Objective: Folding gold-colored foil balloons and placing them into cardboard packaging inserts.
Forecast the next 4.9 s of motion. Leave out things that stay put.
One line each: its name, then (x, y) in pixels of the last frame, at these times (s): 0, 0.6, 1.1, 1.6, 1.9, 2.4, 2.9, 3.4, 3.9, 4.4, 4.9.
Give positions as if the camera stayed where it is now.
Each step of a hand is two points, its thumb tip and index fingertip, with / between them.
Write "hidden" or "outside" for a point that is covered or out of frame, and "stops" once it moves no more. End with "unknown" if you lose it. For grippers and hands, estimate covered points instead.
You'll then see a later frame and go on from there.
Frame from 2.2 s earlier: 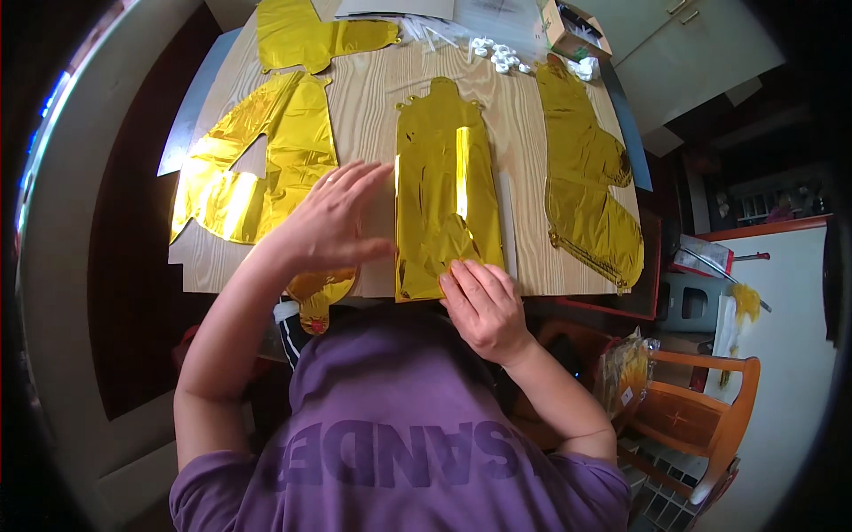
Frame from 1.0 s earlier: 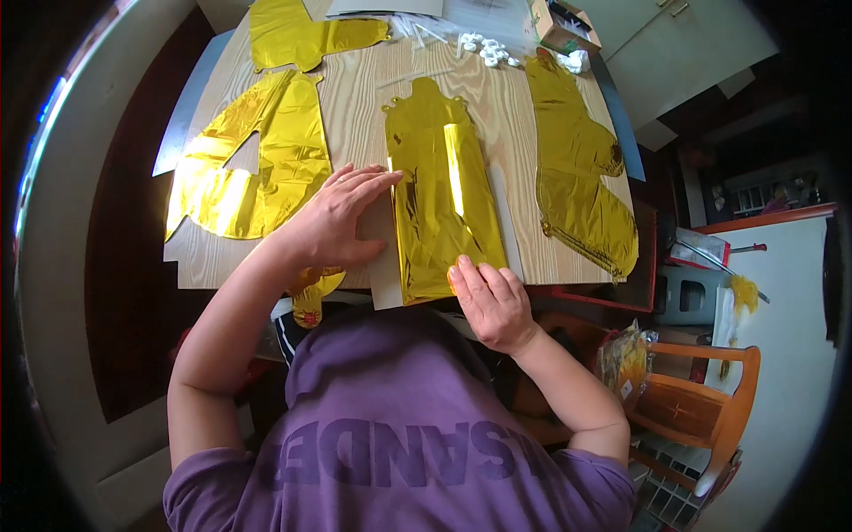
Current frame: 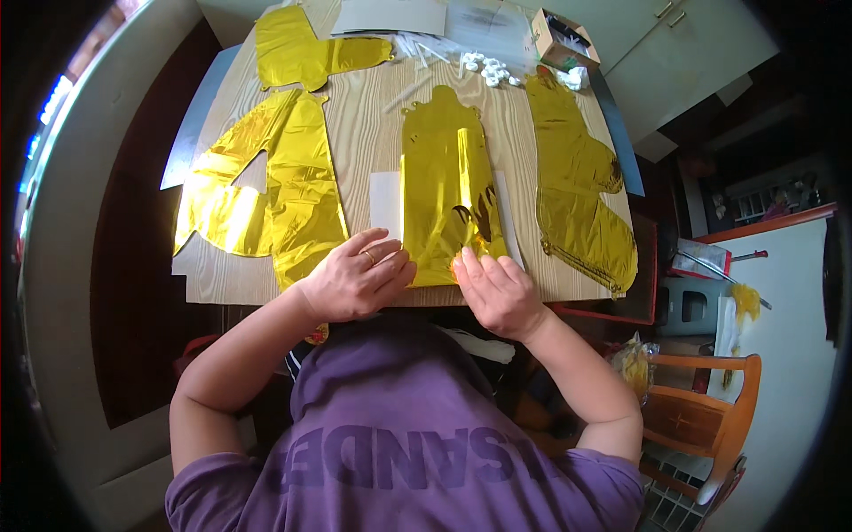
folded gold foil balloon: (450, 192) (448, 189) (439, 187) (431, 177) (435, 166) (443, 185) (433, 188) (429, 179) (440, 195) (442, 205) (443, 195)
grey cardboard insert: (443, 225) (443, 225) (443, 225) (443, 225) (443, 225) (443, 225) (443, 225) (443, 225) (431, 233) (528, 139) (449, 261)
left hand: (396, 283)/(410, 265) (396, 311)/(430, 283) (426, 312)/(449, 272) (441, 278)/(448, 209) (451, 245)/(477, 194) (450, 216)/(462, 160) (398, 166)/(382, 123) (443, 260)/(422, 200) (448, 316)/(447, 255) (420, 309)/(440, 272) (449, 302)/(460, 257)
right hand: (467, 280)/(463, 258) (464, 300)/(454, 263) (427, 321)/(421, 282) (434, 317)/(416, 282) (439, 315)/(412, 283) (438, 312)/(412, 280) (438, 315)/(406, 274) (467, 292)/(452, 248) (492, 203)/(499, 178) (574, 123)/(574, 123) (509, 214)/(509, 199)

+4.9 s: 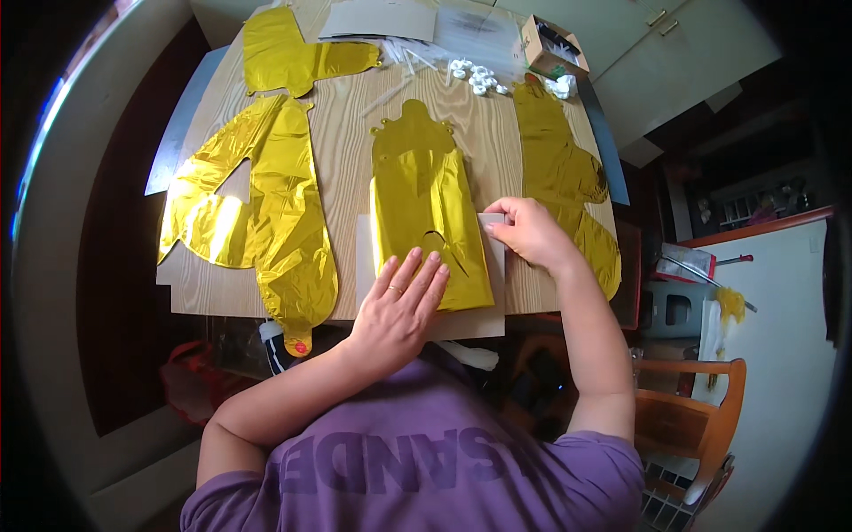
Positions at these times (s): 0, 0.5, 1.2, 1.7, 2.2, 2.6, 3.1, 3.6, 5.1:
folded gold foil balloon: (426, 207) (427, 216) (448, 260) (433, 287) (429, 299) (427, 379) (430, 314) (447, 291) (430, 286)
grey cardboard insert: (431, 273) (427, 277) (434, 321) (421, 343) (418, 366) (421, 390) (428, 326) (433, 304) (426, 299)
left hand: (432, 315)/(443, 270) (405, 292)/(398, 228) (413, 330)/(414, 262) (379, 300)/(358, 236) (373, 318)/(370, 251) (370, 358)/(358, 348) (363, 280)/(351, 268) (442, 302)/(452, 250) (468, 226)/(448, 231)
right hand: (492, 226)/(492, 210) (407, 313)/(431, 255) (484, 336)/(492, 316) (480, 367)/(475, 333) (483, 331)/(495, 274) (506, 365)/(512, 356) (487, 276)/(485, 270) (516, 280)/(541, 275) (485, 329)/(495, 305)

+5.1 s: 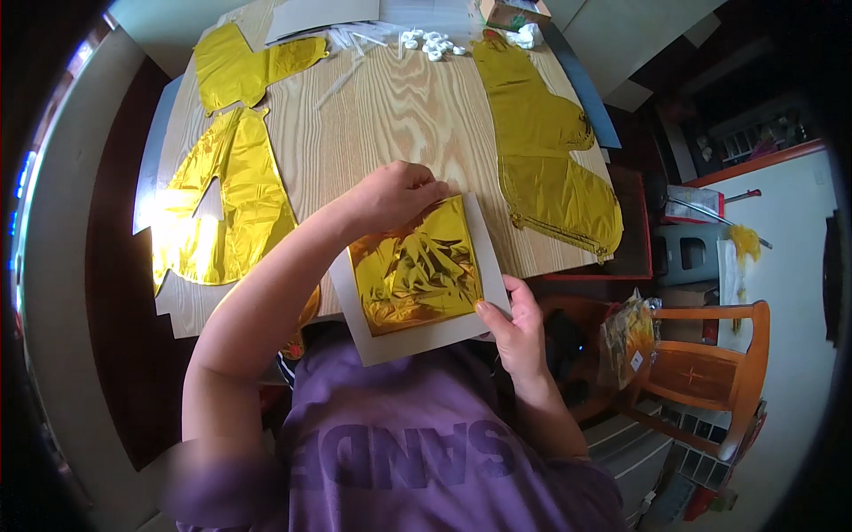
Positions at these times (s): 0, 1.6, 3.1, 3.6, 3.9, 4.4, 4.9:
folded gold foil balloon: (415, 266) (412, 230) (415, 226) (412, 231) stops
grey cardboard insert: (418, 279) (409, 244) stops
left hand: (443, 196)/(426, 206) (430, 257)/(435, 192) (422, 247)/(427, 189) (405, 217)/(420, 179) (377, 199)/(395, 172) (365, 239)/(381, 200) (364, 244)/(373, 198)
right hand: (481, 302)/(488, 275) (457, 268)/(471, 226) (510, 280)/(519, 290) (444, 305)/(446, 283) (384, 330)/(380, 281) (396, 335)/(383, 289) (398, 332)/(379, 286)

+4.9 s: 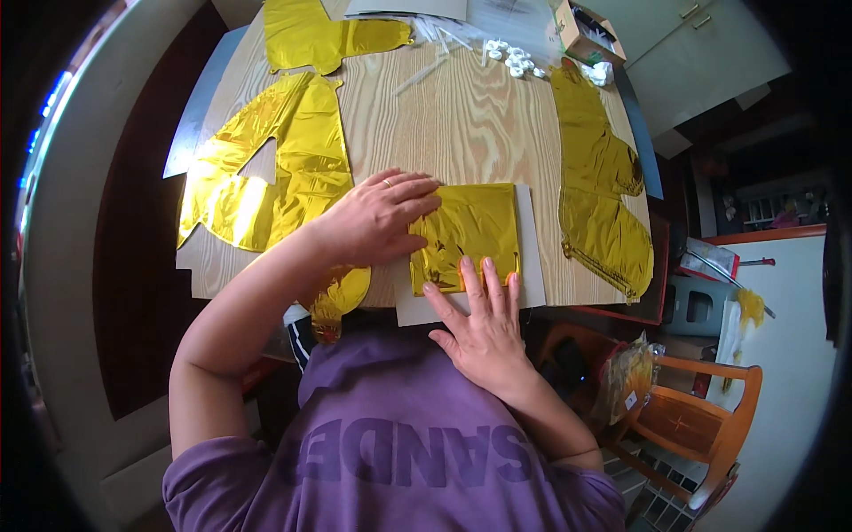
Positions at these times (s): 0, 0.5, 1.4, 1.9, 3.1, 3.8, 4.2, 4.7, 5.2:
folded gold foil balloon: (465, 238) (464, 238) (468, 240) (467, 246) (464, 245) (462, 246) (460, 246) (459, 245) (449, 249)
grey cardboard insert: (466, 253) (466, 253) (467, 255) (465, 261) (459, 259) (457, 260) (456, 259) (455, 258) (449, 262)
left hand: (419, 241)/(438, 198) (408, 255)/(433, 202) (442, 251)/(465, 199) (441, 256)/(465, 203) (451, 264)/(467, 203) (437, 276)/(453, 214) (438, 279)/(452, 214) (436, 277)/(451, 215) (428, 285)/(437, 212)
right hand: (434, 335)/(427, 287) (433, 336)/(424, 289) (420, 335)/(420, 290) (481, 330)/(494, 311) (428, 347)/(420, 300) (432, 350)/(419, 301) (447, 317)/(480, 256) (460, 276)/(494, 214) (452, 258)/(485, 196)

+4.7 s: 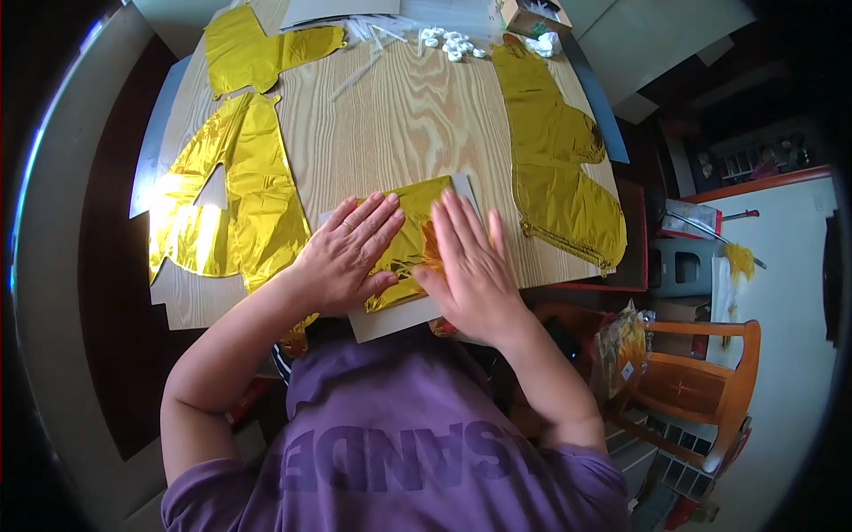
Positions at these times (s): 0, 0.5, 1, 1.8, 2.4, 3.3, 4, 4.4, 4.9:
folded gold foil balloon: (411, 242) (403, 246) (408, 247) (414, 247) (424, 246) (427, 250) (417, 239) (410, 245) (410, 256)
grey cardboard insert: (410, 255) (405, 260) (411, 259) (414, 260) (465, 255) (557, 115) (418, 202) (409, 212) (408, 220)
left hand: (394, 277)/(400, 212) (386, 286)/(385, 212) (382, 284)/(382, 207) (399, 270)/(402, 210) (405, 274)/(406, 210) (410, 282)/(416, 215) (380, 233)/(378, 183) (339, 220)/(364, 167) (344, 224)/(372, 175)
right hand: (416, 273)/(442, 205) (408, 255)/(434, 187) (501, 300)/(506, 281) (506, 294)/(500, 313) (547, 278)/(534, 282) (596, 181)/(597, 170) (495, 205)/(505, 202) (460, 204)/(469, 190) (456, 217)/(466, 202)

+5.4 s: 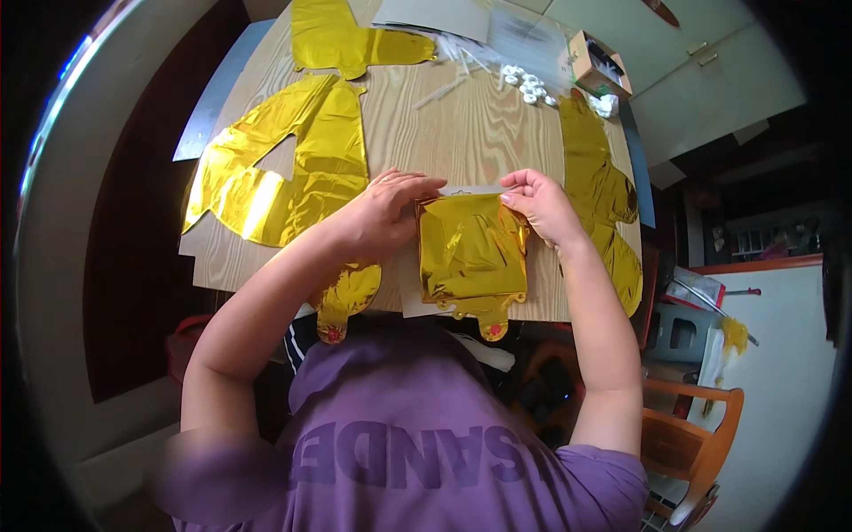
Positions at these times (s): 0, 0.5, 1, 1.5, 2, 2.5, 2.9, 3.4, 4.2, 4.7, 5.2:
folded gold foil balloon: (473, 253) (468, 254) (466, 249) (478, 241) (482, 235) (475, 243) (470, 245) (468, 244) (471, 245) (474, 238) (484, 230)
grey cardboard insert: (466, 247) (457, 251) (476, 233) (480, 230) (480, 230) (491, 229) stops
left hand: (408, 220)/(440, 181) (440, 209)/(445, 182) (435, 204)/(431, 185) (429, 165)/(440, 179) (426, 195)/(438, 176) (433, 204)/(435, 188) (428, 203)/(430, 196) (428, 202)/(429, 195) (429, 198)/(429, 189) (431, 189)/(419, 171) (477, 237)/(480, 184)
right hand: (502, 193)/(500, 183) (513, 198)/(510, 187) (488, 292)/(478, 265) (530, 235)/(524, 219) (505, 259)/(500, 240) (548, 213)/(545, 207) (529, 205)/(514, 195) (523, 205)/(511, 201) (518, 197)/(516, 203) (522, 193)/(524, 205) (533, 188)/(539, 191)

